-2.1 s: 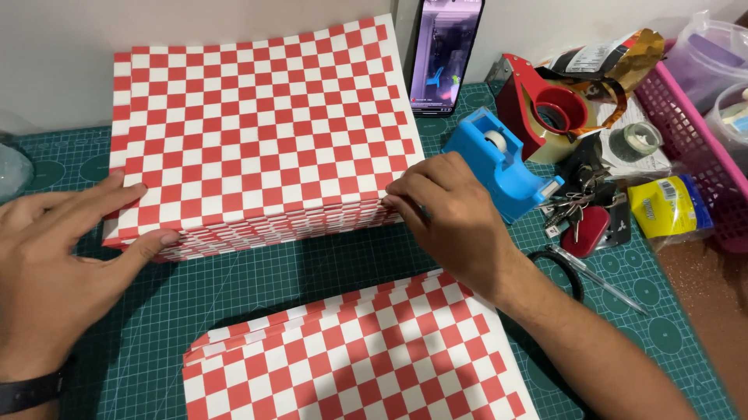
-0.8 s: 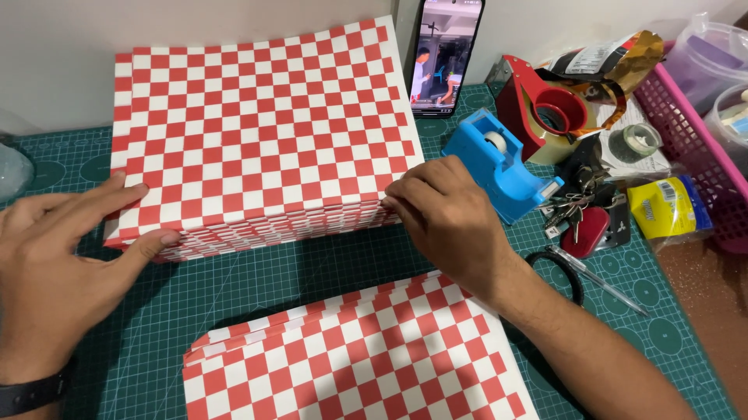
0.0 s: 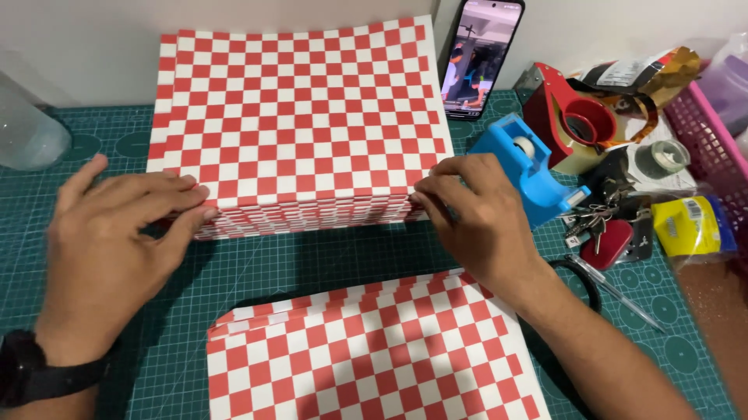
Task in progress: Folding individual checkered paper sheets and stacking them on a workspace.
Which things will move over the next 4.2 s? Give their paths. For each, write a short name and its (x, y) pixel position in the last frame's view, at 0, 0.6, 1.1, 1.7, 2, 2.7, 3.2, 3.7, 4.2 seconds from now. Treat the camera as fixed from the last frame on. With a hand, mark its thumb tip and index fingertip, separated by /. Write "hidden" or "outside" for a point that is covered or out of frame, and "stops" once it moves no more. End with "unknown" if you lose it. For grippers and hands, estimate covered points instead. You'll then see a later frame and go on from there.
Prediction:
bundle of red-and-white checkered paper sheets: (374, 373) (374, 373) (374, 373) (374, 373) (374, 373) (374, 373) (365, 396) stops
left hand: (206, 213)/(196, 198) (211, 207)/(200, 204) (199, 210)/(178, 170) (417, 304)/(426, 280) (430, 282)/(423, 276) (434, 272)/(419, 293) (437, 289)/(413, 317) (448, 312)/(429, 315) (435, 314)/(437, 298)
right hand: (416, 197)/(421, 184) (418, 201)/(425, 182) (587, 208)/(601, 204) (504, 302)/(502, 268) (505, 299)/(501, 258) (510, 304)/(490, 270) (504, 309)/(494, 289) (507, 313)/(504, 306) (509, 308)/(510, 303)

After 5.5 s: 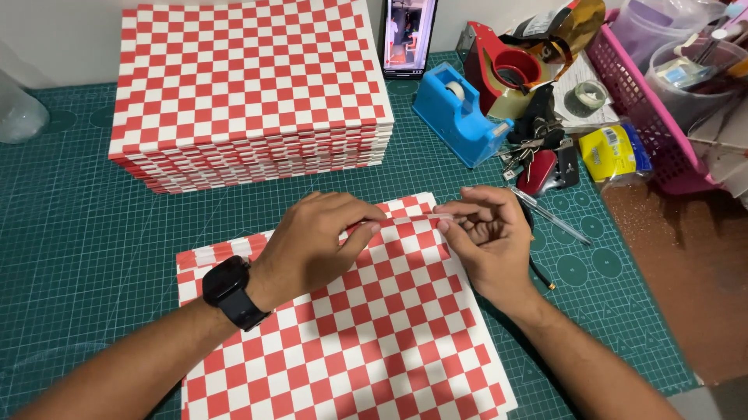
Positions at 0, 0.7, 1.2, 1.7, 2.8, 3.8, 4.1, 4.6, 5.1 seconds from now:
bundle of red-and-white checkered paper sheets: (339, 333) (338, 328) (336, 327) (329, 319) (328, 312) (339, 318) stops
left hand: (375, 225)/(383, 224) (375, 230)/(369, 205) (373, 234)/(364, 211) (372, 235)/(364, 212) (364, 230)/(359, 226) (348, 242)/(351, 241) (340, 245)/(349, 240) (350, 234)/(354, 236) (365, 226)/(355, 216)
right hand: (444, 225)/(465, 195) (435, 235)/(437, 204) (439, 236)/(442, 203) (445, 236)/(447, 207) (443, 240)/(436, 213) (433, 284)/(407, 257) (427, 285)/(402, 276) (430, 286)/(437, 304) (428, 284)/(413, 294)

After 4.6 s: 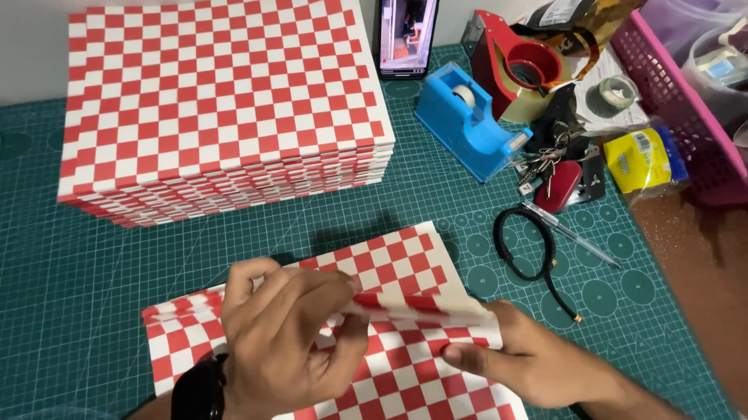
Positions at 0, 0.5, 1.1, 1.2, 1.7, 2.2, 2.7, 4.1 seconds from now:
bundle of red-and-white checkered paper sheets: (339, 376) (338, 377) (337, 368) (339, 371) (341, 377) (343, 378) (303, 379) (308, 343)
left hand: (347, 300)/(351, 304) (365, 290)/(352, 277) (359, 414)/(369, 416) (308, 390)/(350, 415) (235, 387)/(269, 369) (37, 333)/(8, 315) (83, 398)/(82, 344) outside
right hand: (445, 351)/(453, 368) (443, 347)/(424, 351) (445, 346)/(413, 332) (445, 345)/(414, 338) (447, 348)/(428, 347) (452, 349)/(419, 336) (463, 333)/(433, 294) (550, 288)/(551, 204)

